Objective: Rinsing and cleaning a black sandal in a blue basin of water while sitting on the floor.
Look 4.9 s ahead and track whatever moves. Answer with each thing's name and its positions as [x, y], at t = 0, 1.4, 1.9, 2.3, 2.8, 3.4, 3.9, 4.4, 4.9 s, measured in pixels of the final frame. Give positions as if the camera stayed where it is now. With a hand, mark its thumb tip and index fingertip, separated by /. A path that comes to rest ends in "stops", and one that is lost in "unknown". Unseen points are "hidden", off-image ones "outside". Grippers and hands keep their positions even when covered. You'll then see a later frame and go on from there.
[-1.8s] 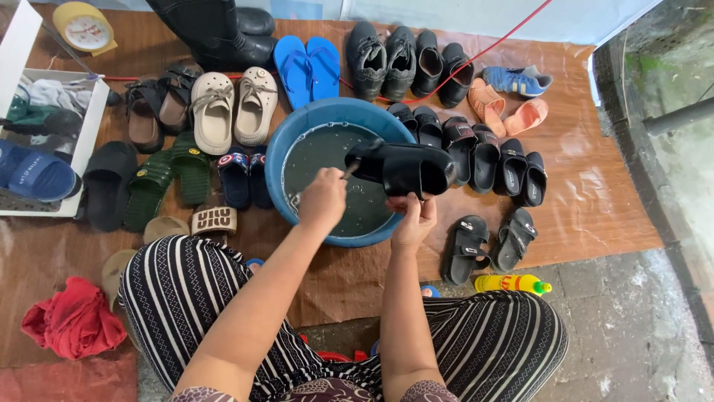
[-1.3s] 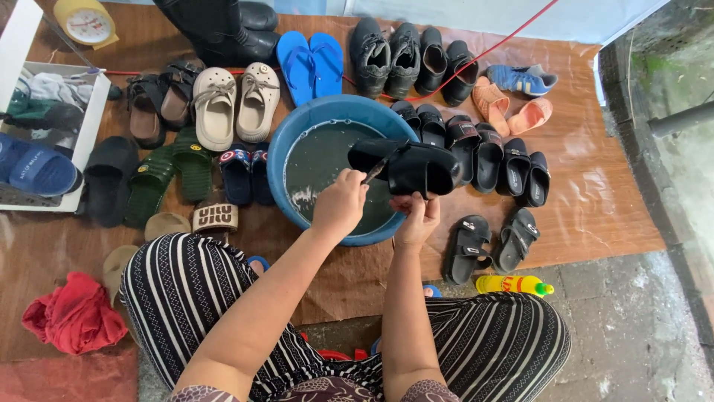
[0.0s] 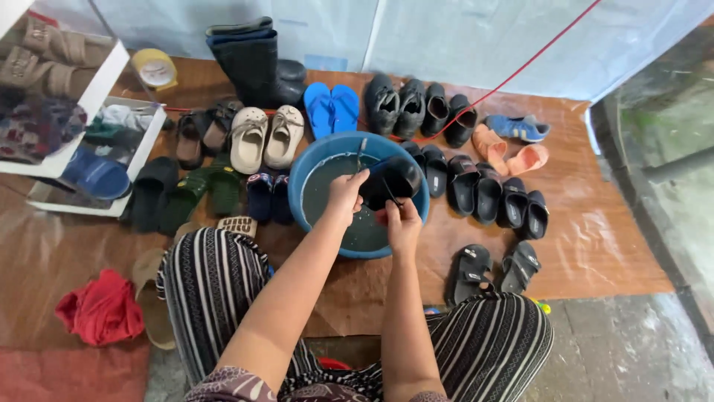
dark toothbrush: [360, 155] hidden [368, 173] [365, 174] [370, 171] [383, 174] [364, 172] [378, 179] [378, 177]
left hand: [366, 171]/[359, 182] [328, 220]/[327, 228] [356, 184]/[355, 181] [349, 190]/[347, 190] [352, 187]/[350, 189] [359, 190]/[359, 196] [345, 186]/[346, 191] [356, 190]/[358, 192] [357, 190]/[360, 191]
right hand: [392, 201]/[389, 206] [392, 196]/[400, 197] [380, 187]/[385, 188] [380, 187]/[384, 189] [381, 185]/[385, 188] [379, 187]/[381, 192] [380, 187]/[384, 189] [380, 189]/[384, 193] [377, 189]/[382, 195]

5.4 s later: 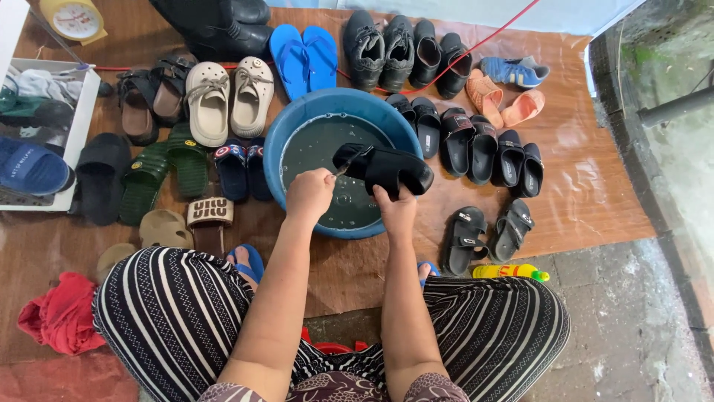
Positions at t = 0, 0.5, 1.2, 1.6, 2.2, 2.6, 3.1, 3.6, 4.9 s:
black slide sandal: [385, 169] [391, 164] [389, 163] [405, 167] [396, 168] [392, 170] [387, 167] [390, 169] [396, 164]
dark toothbrush: [347, 165] [348, 163] [323, 162] [346, 165] [386, 171] [358, 168] [347, 162] [337, 164] [332, 156]
left hand: [328, 178]/[331, 182] [337, 178]/[337, 180] [311, 180]/[313, 187] [324, 210]/[320, 215] [363, 184]/[365, 179] [338, 182]/[341, 182] [331, 180]/[333, 182] [322, 183]/[324, 183] [322, 177]/[324, 178]
right hand: [375, 185]/[381, 188] [387, 182]/[393, 180] [385, 185]/[390, 187] [401, 184]/[403, 186] [390, 183]/[393, 186] [387, 184]/[390, 186] [384, 184]/[388, 187] [384, 184]/[387, 189] [393, 182]/[396, 187]

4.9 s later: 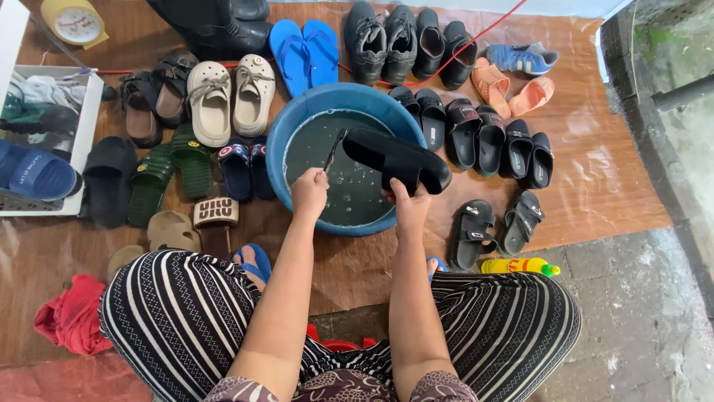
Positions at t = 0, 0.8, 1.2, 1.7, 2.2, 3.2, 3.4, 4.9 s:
dark toothbrush: [332, 153] [351, 161] [400, 177] [381, 172] [359, 169] [354, 168] [379, 174] [369, 171]
left hand: [322, 174]/[325, 175] [336, 173]/[333, 177] [376, 187]/[377, 187] [363, 186]/[363, 186] [346, 183]/[346, 186] [335, 181]/[337, 181] [357, 182]/[358, 181] [345, 182]/[347, 181]
right hand: [394, 178]/[398, 183] [391, 183]/[394, 187] [389, 185]/[388, 189] [386, 183]/[389, 186] [387, 182]/[391, 185] [388, 184]/[392, 182] [391, 187]/[394, 182] [393, 196]/[394, 175]

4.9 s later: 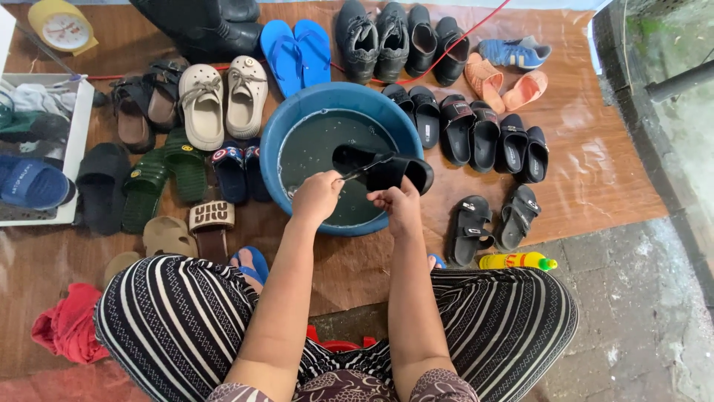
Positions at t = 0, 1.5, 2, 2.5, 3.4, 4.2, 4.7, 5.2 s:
black slide sandal: [384, 169] [397, 165] [402, 168] [391, 161] [384, 166] [398, 158] [400, 164] [387, 169]
dark toothbrush: [361, 170] [359, 176] [339, 213] [366, 160] [362, 161] [364, 169] [371, 173] [378, 170]
left hand: [338, 182]/[340, 181] [338, 186]/[340, 186] [320, 212]/[321, 216] [344, 173]/[342, 177] [342, 175]/[340, 179] [347, 182]/[347, 183] [353, 184]/[351, 185] [357, 184]/[353, 186]
right hand: [387, 194]/[388, 173] [415, 185]/[418, 165] [423, 177]/[427, 167] [450, 175]/[411, 158] [430, 171]/[399, 160] [464, 176]/[427, 163] [441, 170]/[418, 163] [396, 184]/[399, 176]

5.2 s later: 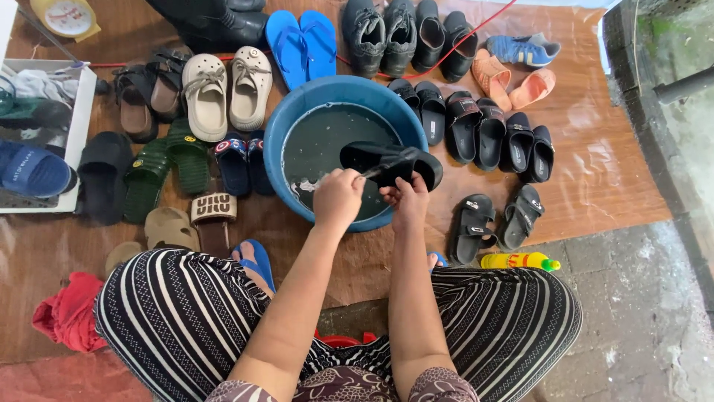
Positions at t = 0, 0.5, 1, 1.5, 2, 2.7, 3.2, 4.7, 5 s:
black slide sandal: [392, 165] [401, 156] [394, 155] [400, 157] [403, 160] [398, 158] [403, 156] stops
dark toothbrush: [383, 166] [382, 161] [364, 154] hidden hidden [348, 158] [338, 158] [344, 154] [392, 163]
left hand: [361, 181]/[357, 183] [361, 175]/[360, 177] [348, 173]/[346, 175] [313, 182]/[313, 188] [305, 170]/[308, 175] [332, 173]/[330, 177] [320, 177]/[321, 183] [332, 172]/[334, 177] [374, 177]/[374, 177]

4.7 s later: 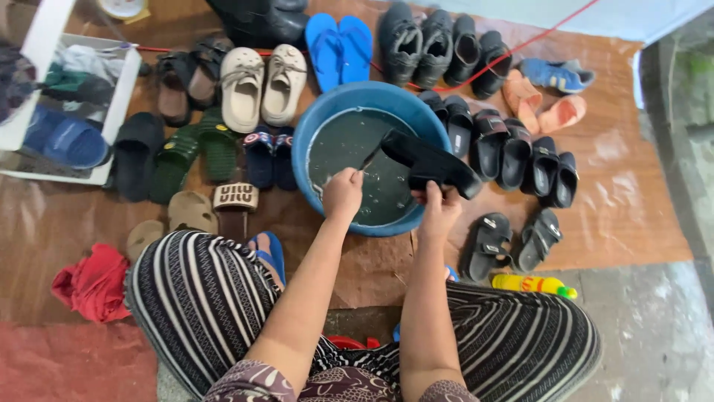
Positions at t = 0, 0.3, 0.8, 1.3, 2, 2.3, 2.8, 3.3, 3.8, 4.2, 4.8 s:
black slide sandal: [432, 164] [429, 161] [431, 163] [430, 164] [429, 166] [419, 167] [417, 167] [421, 159] [395, 146] [388, 150] [380, 144]
dark toothbrush: [370, 157] [418, 171] [406, 167] [387, 163] [368, 164] [422, 170] [430, 160] [409, 155] [466, 171] [392, 197] [427, 158]
left hand: [358, 173]/[358, 179] [399, 183]/[399, 183] [387, 181]/[385, 183] [373, 178]/[371, 181] [357, 181]/[357, 188] [406, 192]/[406, 187] [398, 200]/[402, 196] [406, 157]/[392, 169] [390, 143]/[373, 158] [383, 152]/[368, 168] [381, 147]/[364, 164]
right hand: [432, 183]/[435, 190] [435, 183]/[435, 190] [438, 182]/[437, 191] [437, 182]/[437, 193] [434, 183]/[436, 189] [413, 180]/[420, 177] [412, 177]/[417, 169] [407, 173]/[417, 164] [450, 183]/[462, 175] [402, 217]/[403, 208] [440, 199]/[437, 171]

